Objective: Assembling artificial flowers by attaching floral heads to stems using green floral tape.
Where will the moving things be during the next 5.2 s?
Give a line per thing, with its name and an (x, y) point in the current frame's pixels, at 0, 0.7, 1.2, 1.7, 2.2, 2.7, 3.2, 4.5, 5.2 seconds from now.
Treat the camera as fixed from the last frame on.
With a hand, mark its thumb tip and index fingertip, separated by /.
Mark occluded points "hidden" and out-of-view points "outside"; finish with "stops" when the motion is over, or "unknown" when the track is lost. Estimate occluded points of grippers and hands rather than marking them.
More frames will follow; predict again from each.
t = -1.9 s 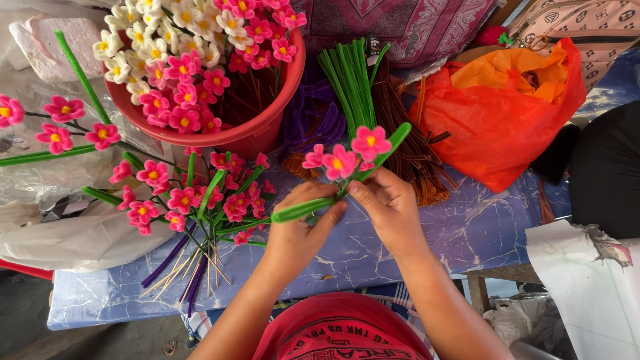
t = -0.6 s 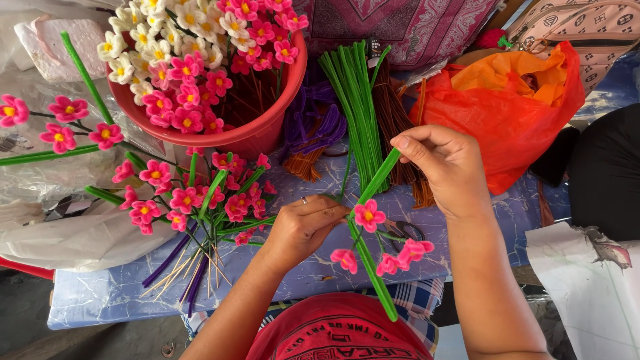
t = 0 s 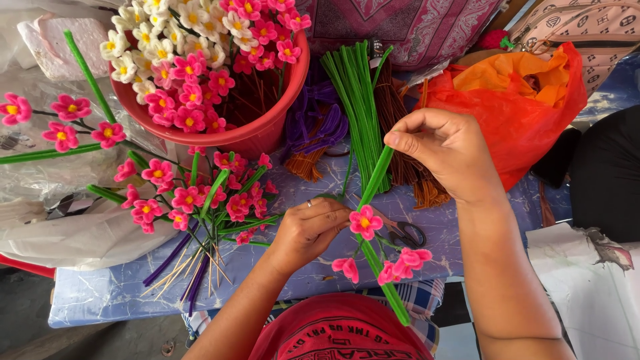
pink flower sprig with green leaves: (366, 238) (361, 234) (358, 225) (367, 235) (321, 174) (319, 174) (272, 180) hidden (62, 126)
left hand: (351, 218)/(356, 217) (342, 216)/(348, 214) (346, 219)/(351, 214) (349, 220)/(353, 218) (328, 199)/(321, 194) (322, 198)/(321, 195) (288, 199)/(284, 196) outside (109, 154)/(118, 178)
right hand: (388, 137)/(390, 134) (381, 136)/(377, 140) (383, 131)/(372, 130) (376, 126)/(365, 131) (380, 174)/(376, 155) (363, 194)/(351, 188) (317, 229)/(311, 223) (324, 234)/(320, 232) (325, 213)/(318, 209)

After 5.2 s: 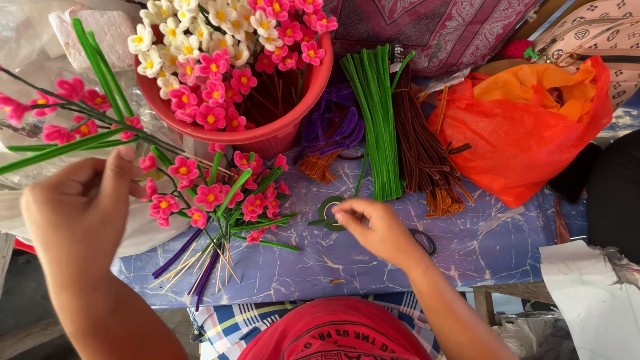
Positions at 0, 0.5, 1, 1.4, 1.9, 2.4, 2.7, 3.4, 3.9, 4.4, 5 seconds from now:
pink four-blossom sprig without leaves: hidden (311, 62) (436, 81) (392, 181) (392, 184) (397, 206) (407, 219) (417, 225) (391, 221) (340, 197) (333, 187)
left hand: (128, 147)/(135, 172) (260, 207)/(257, 219) (268, 202)/(278, 197) (355, 218)/(364, 210) (349, 216)/(355, 209) (356, 229)/(360, 221) (360, 239)/(367, 236) (361, 243)/(367, 239) (353, 236)/(358, 237) (319, 217)/(323, 213) (328, 230)/(325, 209)
right hand: (337, 217)/(330, 212) (300, 68)/(314, 54) outside (393, 150)/(391, 133) (382, 193)/(370, 176) (376, 190)/(377, 183) (396, 177)/(391, 169) (390, 179)/(389, 176) (396, 183)/(386, 176) (399, 191)/(391, 184) (374, 182)/(378, 178)

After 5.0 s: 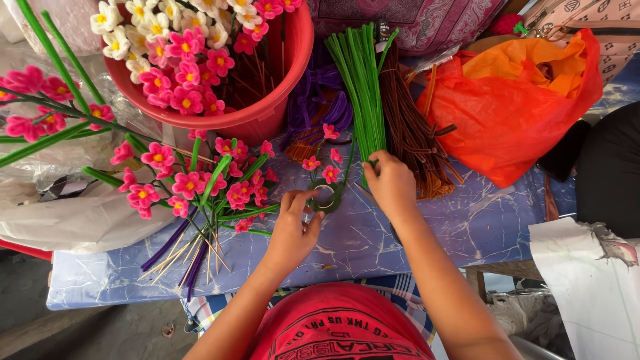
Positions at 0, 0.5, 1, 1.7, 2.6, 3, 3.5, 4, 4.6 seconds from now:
green pipe cleaner: (371, 150) (378, 86) (334, 182) (342, 149) (371, 179) (375, 178) (371, 209) (361, 195) (360, 199)
left hand: (320, 215)/(317, 194) (312, 209)/(320, 200) (275, 176)/(280, 155) (258, 181)/(267, 171) (327, 211)/(340, 202) (334, 227)/(333, 176) (322, 231)/(336, 193) (323, 233)/(324, 190) (323, 238)/(325, 195)
right hand: (365, 166)/(370, 161) (401, 174)/(402, 174) (395, 203)/(392, 201) (414, 176)/(409, 176) (342, 204)/(340, 201) (336, 220)/(332, 210) (399, 199)/(398, 196) (399, 177)/(390, 163) (400, 173)/(390, 161)

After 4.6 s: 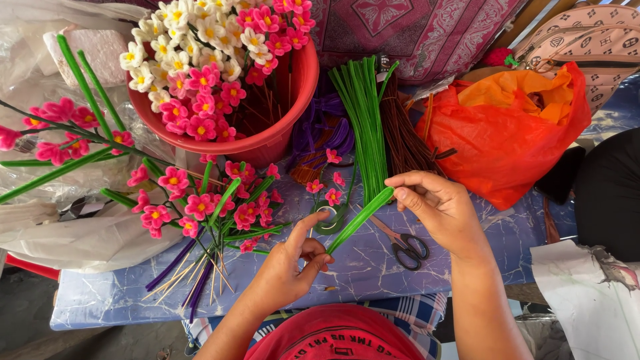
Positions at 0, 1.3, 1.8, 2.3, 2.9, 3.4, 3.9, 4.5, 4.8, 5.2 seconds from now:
green pipe cleaner: (360, 219) (342, 261) (340, 261) (355, 240) (368, 210) (373, 201) (376, 190) (350, 174) (335, 188) (315, 175)
left hand: (325, 257)/(327, 215) (361, 222)/(364, 224) (361, 222)/(363, 223) (361, 233)/(361, 230) (359, 238)/(362, 232) (350, 233)/(358, 227) (346, 228)/(356, 205) (348, 223)/(338, 203) (350, 209)/(346, 205) (339, 194)/(339, 204)
right hand: (399, 194)/(389, 183) (367, 200)/(360, 202) (365, 199)/(359, 204) (365, 193)/(360, 194) (385, 164)/(380, 160) (393, 154)/(387, 150) (402, 149)/(393, 132) (354, 206)/(349, 213) (346, 214)/(342, 221) (340, 217)/(334, 225)

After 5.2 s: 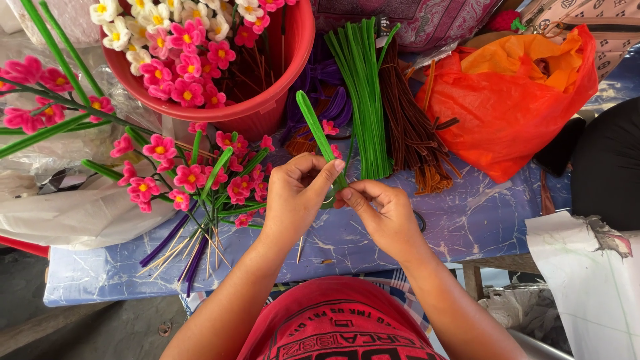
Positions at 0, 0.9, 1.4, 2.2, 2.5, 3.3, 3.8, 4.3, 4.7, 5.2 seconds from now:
green pipe cleaner: (319, 135) (312, 125) (311, 127) (372, 183) (344, 186) (302, 168) stops
green pipe cleaner: hidden hidden hidden hidden hidden hidden (347, 138) (377, 138) (367, 149) (371, 153)
left hand: (339, 166)/(339, 177) (341, 172)/(340, 185) (341, 173)/(339, 187) (350, 221)/(350, 222) (331, 203)/(332, 212) (307, 212)/(300, 230) (298, 155)/(290, 122) (320, 180)/(316, 182) (343, 204)/(342, 208) (352, 212)/(348, 213)
right hand: (340, 190)/(333, 198) (348, 184)/(350, 196) (345, 183)/(343, 191) (383, 133)/(380, 145) (356, 172)/(354, 177) (363, 126)/(367, 125) (396, 172)/(395, 173) (398, 171)/(390, 173) (391, 152)/(382, 155) (392, 153)/(383, 154)

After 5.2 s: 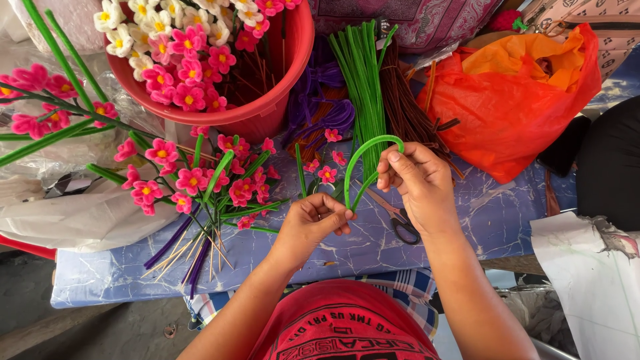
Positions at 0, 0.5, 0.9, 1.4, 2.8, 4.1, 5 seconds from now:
green pipe cleaner: (370, 154) (360, 163) (363, 181) (367, 196) (351, 174) (333, 216) (355, 207)
left hand: (352, 213)/(348, 214) (341, 216)/(332, 204) (340, 228)/(330, 217) (334, 239)/(330, 235) (355, 181)/(359, 186) (361, 184)/(361, 182) (343, 158)/(344, 159)
right hand: (391, 153)/(383, 155) (383, 156)/(386, 142) (386, 161)/(382, 147) (400, 163)/(394, 154) (368, 170)/(356, 164) (361, 167)/(353, 169) (345, 181)/(341, 183)

